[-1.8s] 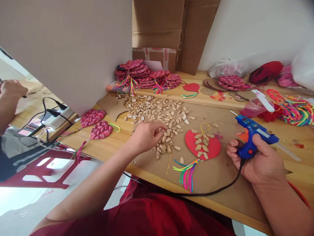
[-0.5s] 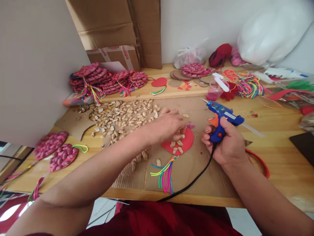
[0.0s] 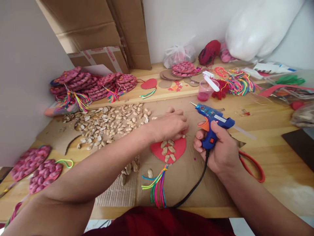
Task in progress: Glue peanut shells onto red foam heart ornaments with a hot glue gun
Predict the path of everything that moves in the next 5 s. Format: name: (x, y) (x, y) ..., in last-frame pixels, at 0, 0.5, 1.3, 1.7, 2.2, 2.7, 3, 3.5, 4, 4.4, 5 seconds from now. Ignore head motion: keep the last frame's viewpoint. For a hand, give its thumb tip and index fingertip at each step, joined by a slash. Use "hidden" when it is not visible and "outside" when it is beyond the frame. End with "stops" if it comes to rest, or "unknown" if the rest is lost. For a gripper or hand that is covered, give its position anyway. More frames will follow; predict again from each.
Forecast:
blue hot glue gun: (214, 119) (214, 119) (214, 120) (210, 121) (200, 126) stops
peanut shell: (150, 173) (150, 173) (150, 173) (150, 173) (151, 172) (150, 168) (151, 154) (153, 135) stops
left hand: (180, 134)/(180, 135) (181, 133)/(183, 135) (181, 132)/(183, 136) (160, 146)/(164, 148) (152, 174)/(148, 172) (151, 168)/(148, 169) (150, 159)/(148, 161) (151, 136)/(149, 139) (149, 136)/(149, 137) (150, 137)/(152, 137) (152, 136)/(151, 139)
right hand: (210, 120)/(202, 125) (210, 120)/(202, 126) (210, 120)/(202, 126) (207, 120)/(202, 125) (196, 132)/(191, 135) (197, 132)/(191, 134) (196, 131)/(191, 134) (197, 130)/(191, 135) (197, 129)/(192, 135) (197, 128)/(190, 132) (197, 129)/(190, 133)

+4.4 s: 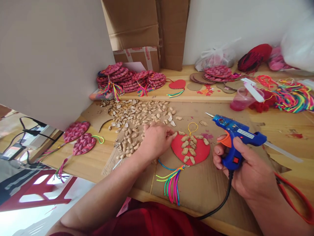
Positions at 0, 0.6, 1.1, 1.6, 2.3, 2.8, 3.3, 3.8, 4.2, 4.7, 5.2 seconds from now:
blue hot glue gun: (238, 134) (238, 134) (237, 134) (237, 133) (245, 135) (246, 135) (241, 135) stops
left hand: (173, 135)/(174, 136) (174, 134)/(173, 137) (174, 135)/(173, 138) (172, 134)/(172, 137) (137, 139)/(143, 129) (148, 174)/(154, 171) (171, 217)/(176, 189) (165, 201)/(170, 191) (160, 194)/(154, 192) (157, 144)/(158, 145) (177, 134)/(174, 132)
right hand: (233, 136)/(221, 139) (232, 136)/(220, 140) (231, 136)/(219, 140) (230, 136)/(219, 141) (239, 138)/(228, 139) (237, 139)/(227, 139) (231, 140)/(224, 139) (231, 140)/(223, 140) stops

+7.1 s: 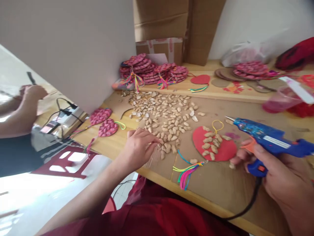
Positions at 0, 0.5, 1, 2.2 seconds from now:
blue hot glue gun: (267, 142) (264, 139) (262, 141) (277, 140)
left hand: (157, 142)/(159, 144) (168, 154)/(167, 148) (172, 158)/(170, 148) (167, 157)/(169, 156)
right hand: (247, 144)/(246, 147) (245, 141)/(243, 145) (246, 144)/(245, 148) (255, 142)/(252, 144)

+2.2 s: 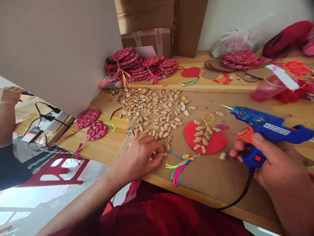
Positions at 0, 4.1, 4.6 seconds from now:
peanut shell: (162, 155) (193, 123) (192, 124)
left hand: (161, 155)/(162, 154) (188, 121)/(190, 121) (157, 130)/(160, 130)

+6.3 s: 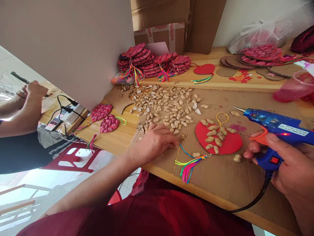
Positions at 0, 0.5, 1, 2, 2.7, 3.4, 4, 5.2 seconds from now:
blue hot glue gun: (282, 130) (281, 131) (283, 130) (261, 130) (232, 141) (237, 141) (243, 146) (245, 143)
peanut shell: (174, 145) (175, 145) (176, 142) (180, 133) (194, 156) (200, 161) (203, 166) hidden
left hand: (177, 144)/(176, 147) (175, 144)/(177, 142) (176, 146)/(179, 149) (181, 137)/(178, 133) (197, 168)/(201, 154) (197, 169)/(201, 167) (194, 176)/(210, 180) (212, 174)/(237, 170)
right hand: (259, 132)/(260, 139) (258, 134)/(255, 138) (263, 133)/(259, 140) (229, 140)/(226, 141) (196, 157)/(199, 153) (208, 152)/(208, 150) (209, 155)/(207, 158) (217, 156)/(216, 157)

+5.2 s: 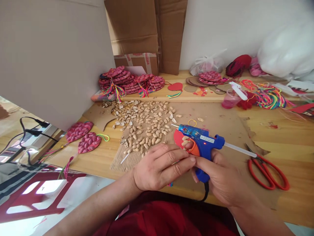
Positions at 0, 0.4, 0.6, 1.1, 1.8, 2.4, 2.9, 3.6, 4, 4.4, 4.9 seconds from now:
blue hot glue gun: (203, 141) (218, 130) (224, 128) (226, 128) (233, 127) (244, 125) (266, 117) (238, 125) (235, 126) (230, 126) (230, 126)
left hand: (183, 170)/(197, 161) (181, 147)/(189, 140) (179, 136)/(181, 136) (179, 134)/(181, 133) (179, 135)/(183, 135) (172, 134)/(177, 133) (194, 215)/(209, 187) (146, 183)/(161, 183) (146, 198)/(159, 196) (138, 172)/(141, 173) (141, 158)/(143, 156)
right hand: (187, 155)/(187, 155) (200, 138)/(198, 140) (206, 135)/(207, 135) (208, 136)/(209, 134) (218, 135)/(218, 132) (231, 132)/(232, 127) (248, 124)/(253, 119) (217, 128)/(222, 128) (215, 131)/(219, 130) (213, 132)/(218, 131) (213, 132)/(217, 133)

